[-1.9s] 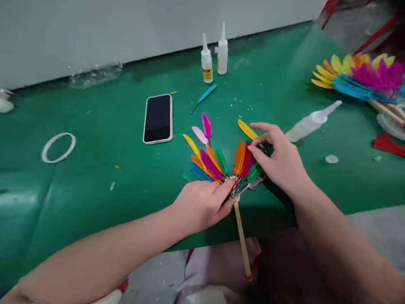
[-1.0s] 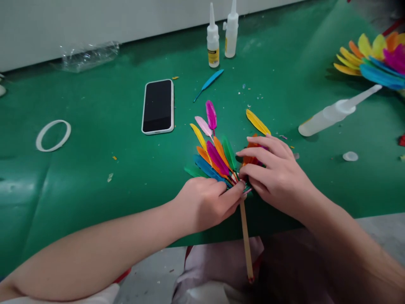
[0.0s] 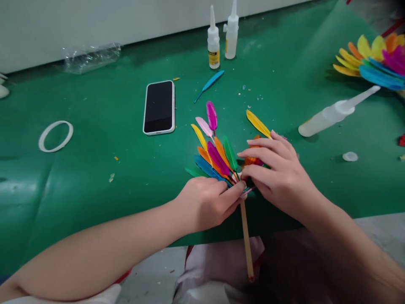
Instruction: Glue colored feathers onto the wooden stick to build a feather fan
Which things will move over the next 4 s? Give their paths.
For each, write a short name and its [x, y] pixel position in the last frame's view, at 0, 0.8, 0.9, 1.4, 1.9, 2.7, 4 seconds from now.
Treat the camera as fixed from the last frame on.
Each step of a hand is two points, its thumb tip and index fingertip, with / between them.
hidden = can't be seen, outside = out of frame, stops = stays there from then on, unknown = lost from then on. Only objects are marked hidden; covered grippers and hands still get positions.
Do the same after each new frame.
left hand: [241, 201]/[244, 185] [240, 200]/[245, 179] [239, 201]/[245, 177] [240, 200]/[246, 177] [235, 192]/[243, 176] [243, 195]/[250, 184] [248, 201]/[247, 189]
right hand: [249, 171]/[246, 175] [265, 145]/[262, 124] [265, 145]/[263, 124] [266, 143]/[264, 123] [292, 131]/[292, 116] [263, 143]/[260, 121] [270, 132]/[266, 119]

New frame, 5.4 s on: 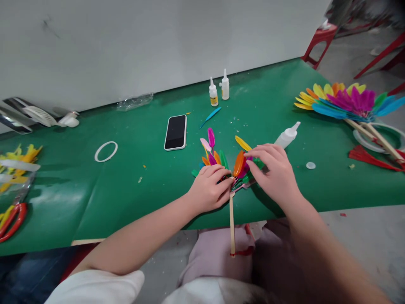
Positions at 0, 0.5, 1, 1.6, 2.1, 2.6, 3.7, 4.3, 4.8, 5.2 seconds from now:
yellow feather: [207, 155] [204, 151] [199, 136] [241, 142] [211, 151] [201, 152] [201, 153] [227, 211] [237, 216] [236, 216]
large white glue bottle: [287, 137] [287, 137] [287, 137] [287, 137] [285, 138] [267, 177] [252, 177] [295, 123] [278, 147] [276, 141]
left hand: [231, 190]/[235, 182] [211, 147]/[205, 135] [203, 136]/[196, 119] [245, 147]/[239, 126] [228, 153]/[228, 147] [220, 154]/[217, 150] [220, 154]/[219, 151] [230, 196]/[248, 192] [244, 204]/[251, 199] [244, 203]/[250, 198]
right hand: [250, 162]/[245, 157] [259, 163]/[255, 155] [259, 161]/[257, 154] [244, 161]/[239, 162] [278, 143]/[294, 130] [247, 165]/[257, 164] [239, 166]/[243, 167] [306, 119]/[308, 120] [269, 156]/[277, 132] [269, 145]/[276, 120]

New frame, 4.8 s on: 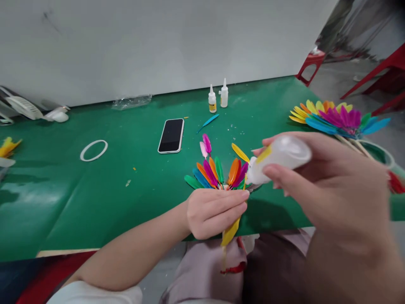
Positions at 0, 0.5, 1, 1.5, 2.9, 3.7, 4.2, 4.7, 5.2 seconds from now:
yellow feather: [231, 231] [231, 231] [230, 225] [230, 221] [230, 218] [231, 218] [230, 218] [230, 218] [233, 221]
large white glue bottle: [277, 158] [272, 153] [286, 141] [290, 148] hidden hidden [278, 167] [264, 159] [280, 149]
left hand: [238, 216]/[246, 211] [239, 216]/[245, 210] [237, 210]/[245, 204] [233, 205]/[243, 199] [231, 204]/[243, 196] [232, 204]/[243, 196] [231, 203]/[242, 196] [232, 202]/[243, 196] [237, 206]/[245, 200]
right hand: [269, 167]/[276, 143] [268, 156]/[276, 130] [283, 149]/[283, 120] [275, 152]/[281, 139] unknown

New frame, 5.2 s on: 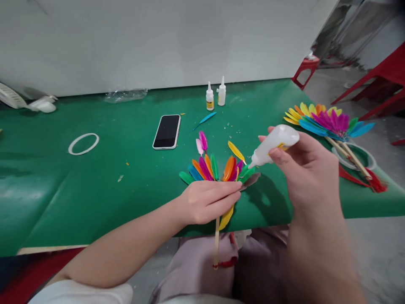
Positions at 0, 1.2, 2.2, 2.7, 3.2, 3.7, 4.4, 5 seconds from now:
yellow feather: [227, 216] [227, 221] [228, 224] [227, 222] [226, 224] [227, 225] stops
large white glue bottle: [274, 145] [265, 151] [268, 149] [276, 152] [268, 156] [268, 157] [272, 152] [275, 150]
left hand: [231, 201]/[239, 196] [233, 207]/[240, 202] [234, 210]/[241, 205] [234, 209]/[241, 204] [232, 211]/[241, 206] [233, 212]/[242, 206] [237, 210]/[244, 206] [238, 208]/[245, 205]
right hand: [268, 152]/[275, 131] [263, 157]/[268, 139] [266, 153]/[270, 137] [278, 159]/[282, 141] [267, 164]/[273, 144] [264, 165]/[272, 143] [267, 157]/[273, 141] [271, 153]/[276, 141]

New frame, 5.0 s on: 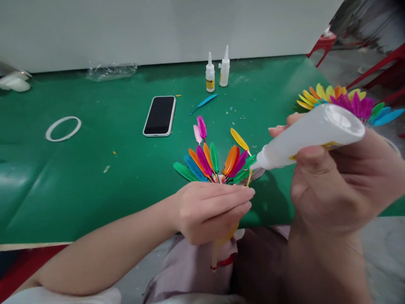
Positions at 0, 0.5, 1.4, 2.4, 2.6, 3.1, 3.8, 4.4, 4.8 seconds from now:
yellow feather: [230, 232] [228, 232] [228, 230] [228, 229] [229, 228] [228, 230] [229, 231] [192, 134] [220, 144]
large white glue bottle: [308, 138] [311, 136] [292, 150] [312, 144] [302, 148] [304, 142] [315, 145] [330, 118] [303, 127]
left hand: [242, 210]/[251, 206] [238, 213]/[250, 207] [238, 213]/[247, 208] [234, 214]/[246, 208] [234, 214]/[246, 207] [232, 215]/[246, 207] [234, 219]/[247, 211] [207, 140]/[212, 125] [228, 145]/[226, 150]
right hand: [300, 141]/[315, 122] [308, 141]/[321, 119] [284, 161]/[301, 128] [306, 152]/[320, 127] [294, 159]/[311, 125] [293, 160]/[312, 123] [311, 153]/[313, 131] [346, 121]/[345, 123] [292, 128]/[288, 126]

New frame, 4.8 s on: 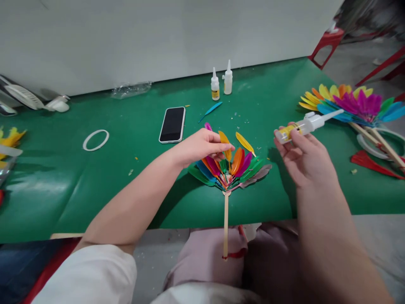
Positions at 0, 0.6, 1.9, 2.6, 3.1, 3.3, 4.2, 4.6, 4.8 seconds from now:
yellow feather: [226, 146] [229, 153] [232, 159] stops
large white glue bottle: [302, 127] [284, 140] [281, 142] stops
left hand: [234, 147]/[232, 151] [234, 155]/[234, 150] [233, 157]/[236, 137] [234, 158]/[237, 134] [232, 159]/[238, 137] [233, 159]/[238, 137] [234, 160]/[239, 140] stops
right hand: [292, 129]/[290, 127] [266, 150]/[284, 134] [237, 194]/[226, 182] stops

